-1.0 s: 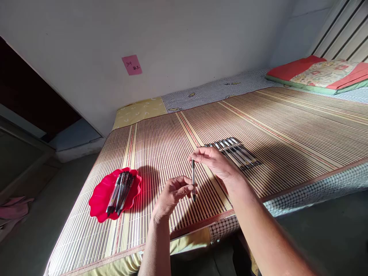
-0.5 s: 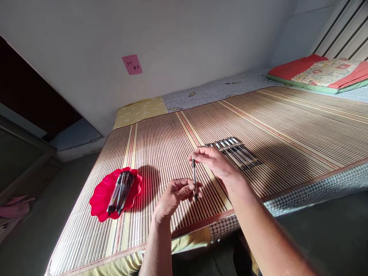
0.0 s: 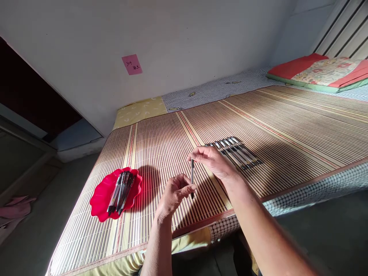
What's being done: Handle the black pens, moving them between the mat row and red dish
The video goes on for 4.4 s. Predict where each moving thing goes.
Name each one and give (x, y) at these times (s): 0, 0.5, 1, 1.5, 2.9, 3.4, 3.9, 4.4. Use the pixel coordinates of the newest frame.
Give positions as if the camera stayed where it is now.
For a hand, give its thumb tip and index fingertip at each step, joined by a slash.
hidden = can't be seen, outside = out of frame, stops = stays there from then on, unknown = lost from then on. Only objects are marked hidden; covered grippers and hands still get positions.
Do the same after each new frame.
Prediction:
black pen: (192, 179) (180, 169) (178, 169) (180, 170) (187, 170) (186, 171) stops
pen cap: hidden (201, 150) (198, 153) (191, 164) (190, 152) (187, 157) (187, 159) (185, 160)
left hand: (199, 187)/(191, 188) (186, 175)/(181, 181) (182, 174)/(178, 180) (184, 176)/(181, 176) (189, 180)/(185, 182) (191, 183)/(181, 183) (192, 184)/(184, 183) (191, 183)/(181, 184)
right hand: (189, 155)/(189, 159) (209, 142)/(201, 143) (204, 160)/(198, 164) (196, 167)/(191, 169) (193, 146)/(191, 151) (186, 155)/(187, 159) (185, 155)/(186, 159) (183, 157)/(183, 161)

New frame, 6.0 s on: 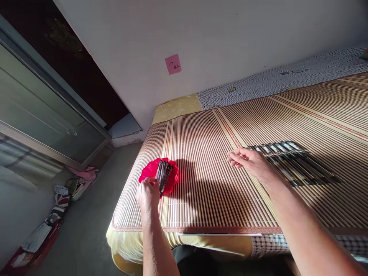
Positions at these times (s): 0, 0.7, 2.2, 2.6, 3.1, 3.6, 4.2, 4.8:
black pen: hidden hidden hidden (256, 162) (245, 167) (225, 174) (206, 171) (201, 167)
left hand: (158, 181)/(158, 182) (151, 170)/(152, 173) (208, 167)/(203, 172) (206, 167)/(203, 173) (206, 168)/(203, 173) (218, 174)/(216, 180) (212, 169)/(211, 171) (206, 164)/(208, 166)
right hand: (228, 154)/(229, 159) (239, 144)/(238, 148) (261, 163)/(254, 165) (265, 165)/(257, 168) (254, 164)/(249, 166) (229, 183)/(231, 183) (268, 163)/(260, 169) (253, 173)/(250, 174)

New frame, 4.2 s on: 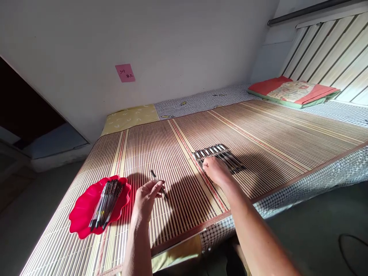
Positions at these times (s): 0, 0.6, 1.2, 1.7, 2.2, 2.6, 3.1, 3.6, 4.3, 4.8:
black pen: (159, 184) (153, 181) (152, 180) (158, 181) (169, 183) (168, 183) (163, 180) (161, 181) (170, 183) (171, 182)
thin pen refill: hidden (191, 172) (164, 184) (165, 201) (173, 202) (173, 202) (170, 196) (173, 185) (186, 159) (186, 159)
left hand: (163, 181)/(164, 183) (156, 178)/(161, 178) (163, 180)/(161, 183) (170, 183)/(165, 188) (180, 192)/(175, 192) (179, 189)/(175, 191) (176, 187)/(171, 188) (163, 177)/(170, 181) (171, 180)/(179, 183) (172, 181)/(179, 184)
right hand: (207, 166)/(203, 171) (200, 176)/(198, 178) (168, 187)/(171, 191) (173, 177)/(177, 182) (167, 178)/(170, 177) (168, 175)/(171, 177) (168, 178)/(169, 181) (177, 166)/(177, 168) (200, 145)/(199, 145) (198, 146)/(198, 146)

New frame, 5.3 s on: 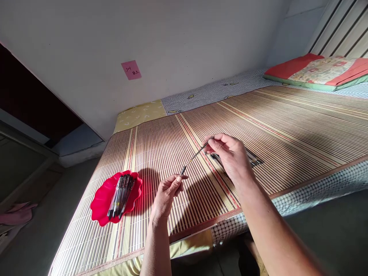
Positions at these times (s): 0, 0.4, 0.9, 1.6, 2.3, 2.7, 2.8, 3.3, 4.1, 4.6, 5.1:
black pen: (181, 177) (182, 179) (181, 181) (184, 183) (184, 183) (184, 183) (184, 184) (185, 183) (183, 185) (179, 180) (178, 180)
thin pen refill: (197, 153) (192, 160) hidden hidden hidden hidden hidden hidden hidden hidden hidden
left hand: (182, 176)/(188, 179) (183, 177)/(189, 184) (182, 177)/(189, 180) (186, 181)/(191, 182) (186, 181)/(191, 182) (186, 181)/(190, 183) (186, 181)/(191, 183) (186, 180)/(192, 183) (190, 183)/(182, 186) (184, 178)/(177, 182) (182, 177)/(180, 181)
right hand: (207, 139)/(206, 140) (194, 151)/(193, 152) (188, 158)/(183, 160) (184, 160)/(187, 165) (185, 162)/(184, 165) (185, 162)/(185, 165) (184, 162)/(186, 164) (184, 161)/(185, 164) (178, 164)/(180, 168) (202, 158)/(199, 154) (205, 156)/(200, 155)

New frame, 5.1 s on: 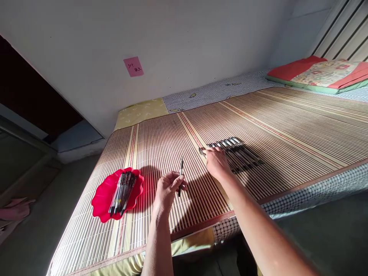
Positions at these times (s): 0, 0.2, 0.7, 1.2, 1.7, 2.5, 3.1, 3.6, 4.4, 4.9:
black pen: (181, 178) (180, 178) (181, 177) (184, 176) (185, 176) (184, 179) (178, 179) (153, 185) (116, 194) (116, 194)
pen cap: (202, 150) (198, 152) (192, 158) (193, 151) (187, 161) (186, 164) hidden hidden hidden hidden
left hand: (185, 175)/(182, 179) (184, 174)/(183, 178) (185, 175)/(183, 178) (190, 177)/(186, 181) (188, 176)/(192, 182) (185, 177)/(188, 182) (181, 179)/(182, 180) unknown
right hand: (207, 155)/(201, 154) (202, 159)/(199, 162) (190, 161)/(192, 162) (191, 152)/(192, 153) (187, 159)/(187, 163) (186, 160)/(180, 162) (191, 154)/(191, 156) (187, 157)/(186, 158) (185, 161)/(184, 161) (184, 161)/(183, 161)

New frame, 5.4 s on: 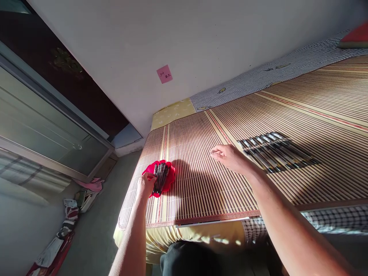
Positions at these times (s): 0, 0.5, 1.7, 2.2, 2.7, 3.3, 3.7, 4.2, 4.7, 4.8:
black pen: hidden hidden hidden hidden hidden (255, 156) (231, 159) (209, 164) (205, 165) (206, 166)
right hand: (211, 155)/(210, 155) (209, 155)/(208, 155) (210, 155)/(209, 154) (211, 154)/(210, 155) (228, 155)/(227, 162) (255, 158)/(255, 163) (233, 165)/(235, 165) (211, 166)/(215, 170) (206, 161)/(212, 165) (208, 154)/(214, 159)

